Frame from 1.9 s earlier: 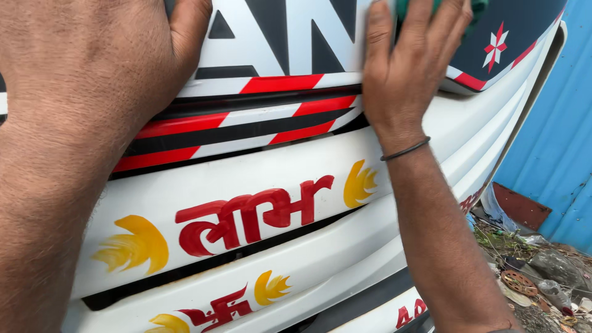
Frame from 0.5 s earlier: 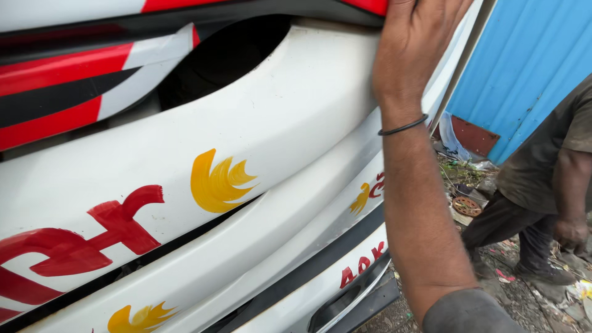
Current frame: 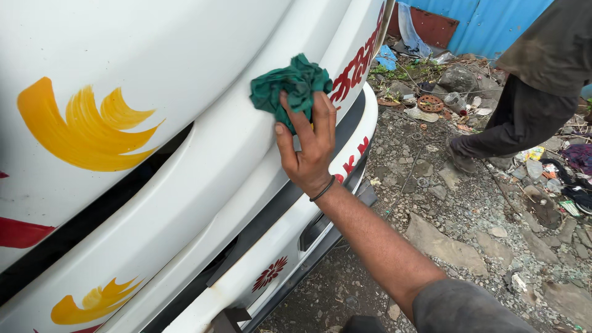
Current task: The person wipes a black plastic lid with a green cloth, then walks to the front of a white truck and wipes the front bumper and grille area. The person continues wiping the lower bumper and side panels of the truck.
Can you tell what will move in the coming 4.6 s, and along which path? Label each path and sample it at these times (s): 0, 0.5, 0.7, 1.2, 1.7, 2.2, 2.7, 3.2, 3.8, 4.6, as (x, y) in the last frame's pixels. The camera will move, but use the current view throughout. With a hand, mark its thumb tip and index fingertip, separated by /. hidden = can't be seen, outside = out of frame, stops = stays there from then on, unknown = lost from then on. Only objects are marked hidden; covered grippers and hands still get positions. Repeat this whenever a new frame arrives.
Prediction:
green cloth: (291, 91) (377, 63) (324, 128) (394, 24) (342, 97) (324, 119) (288, 136) (386, 51) outside outside
right hand: (282, 122)/(286, 97) (351, 86)/(363, 68) (313, 154)/(318, 125) (384, 38)/(383, 27) (339, 110)/(342, 106) (321, 131)/(325, 122) (292, 149)/(300, 152) (369, 64)/(377, 50) outside outside

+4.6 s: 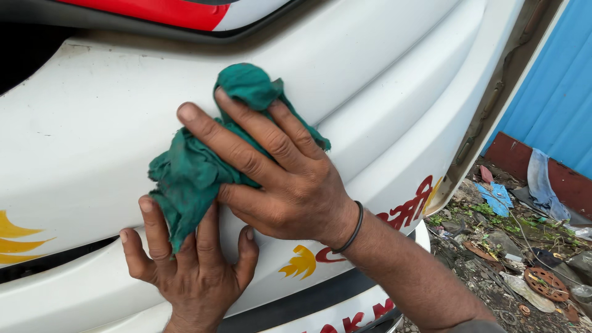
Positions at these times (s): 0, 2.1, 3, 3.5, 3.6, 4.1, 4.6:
green cloth: (227, 148) outside outside outside outside outside outside
left hand: (244, 226)/(201, 192) (209, 259)/(191, 252) outside outside outside outside outside
right hand: (201, 157)/(221, 149) outside/(246, 313) outside outside/(7, 322) outside outside outside

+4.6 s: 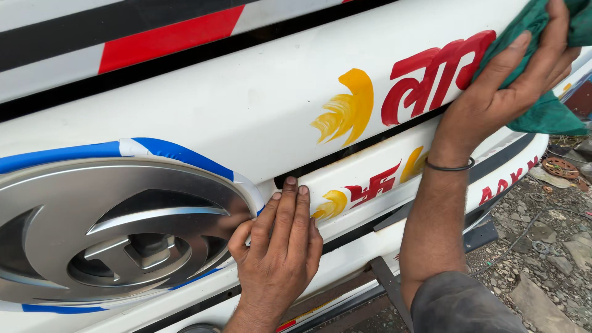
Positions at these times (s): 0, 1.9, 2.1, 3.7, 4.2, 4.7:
green cloth: (536, 60) (304, 208) (226, 270) hidden outside outside
left hand: (310, 221)/(302, 191) (36, 315)/outside (45, 315)/(5, 294) outside outside outside
right hand: (511, 50)/(539, 12) (275, 176)/(306, 156) (197, 289)/(234, 265) unknown

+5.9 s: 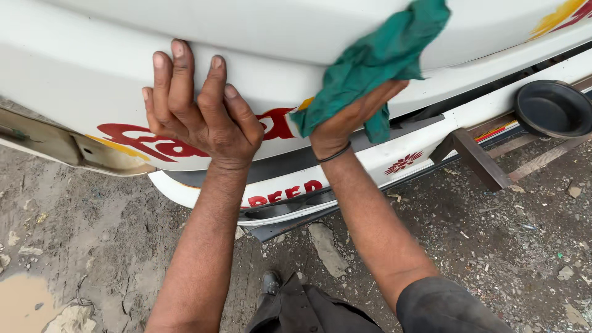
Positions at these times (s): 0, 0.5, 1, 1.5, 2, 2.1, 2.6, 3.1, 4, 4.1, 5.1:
green cloth: (375, 72) (395, 102) (148, 164) (352, 155) (149, 194) (176, 171) (273, 182) (404, 150) (385, 218) (458, 287) outside
left hand: (225, 89)/(216, 64) (52, 98)/outside (42, 112)/(1, 72) (92, 145)/(53, 120) (109, 155)/(92, 133) (110, 157)/(93, 136) (180, 168)/(118, 151) (182, 175)/(168, 158) (357, 182)/(355, 187) (418, 188)/(412, 191) unknown
right hand: (335, 43)/(384, 26) (364, 85)/(417, 85) (113, 160)/(98, 137) (314, 162)/(328, 162) (136, 192)/(150, 179) (172, 181)/(192, 167) (258, 187)/(266, 180) (389, 159)/(406, 155) (400, 227)/(391, 221) (445, 266)/(448, 262) outside

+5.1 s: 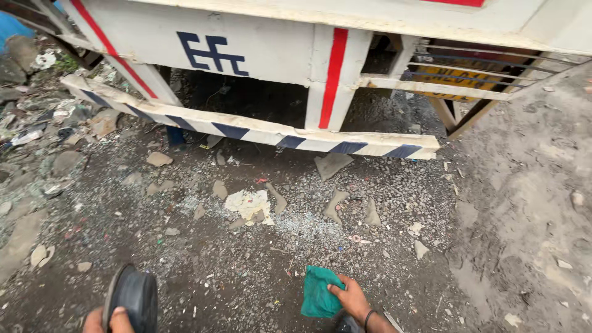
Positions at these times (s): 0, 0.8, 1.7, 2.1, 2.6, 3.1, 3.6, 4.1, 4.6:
green cloth: (322, 291) (574, 197) outside outside outside outside outside outside outside
round black plastic lid: hidden (568, 202) outside outside outside outside outside outside outside
right hand: (327, 285)/(327, 278) (559, 203)/(575, 193) outside outside outside outside outside outside outside

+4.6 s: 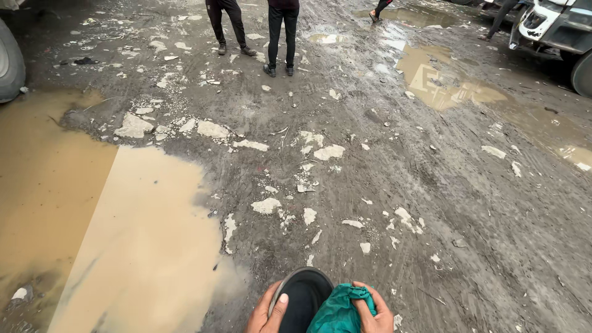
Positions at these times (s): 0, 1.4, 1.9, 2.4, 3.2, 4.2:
green cloth: (340, 312) (316, 40) (287, 21) (264, 35) outside outside
round black plastic lid: (302, 301) (306, 59) (283, 28) (254, 8) outside outside
left hand: (284, 295)/(282, 280) (295, 51)/(297, 57) (279, 23)/(281, 29) (259, 10)/(257, 10) outside outside
right hand: (353, 295)/(353, 283) (315, 43)/(315, 38) (286, 22)/(285, 21) (266, 28)/(263, 33) outside outside

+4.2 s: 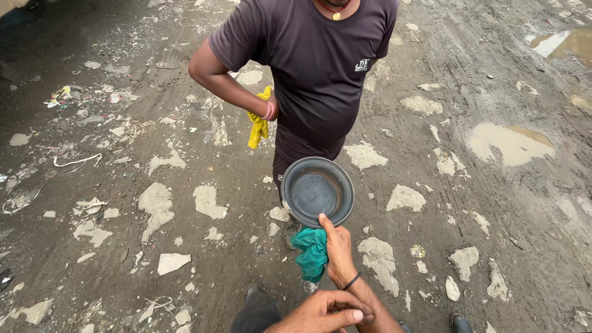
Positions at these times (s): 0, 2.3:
green cloth: (311, 253) (388, 118)
round black plastic lid: (317, 192) (403, 92)
right hand: (324, 218)/(316, 235) (403, 105)/(394, 112)

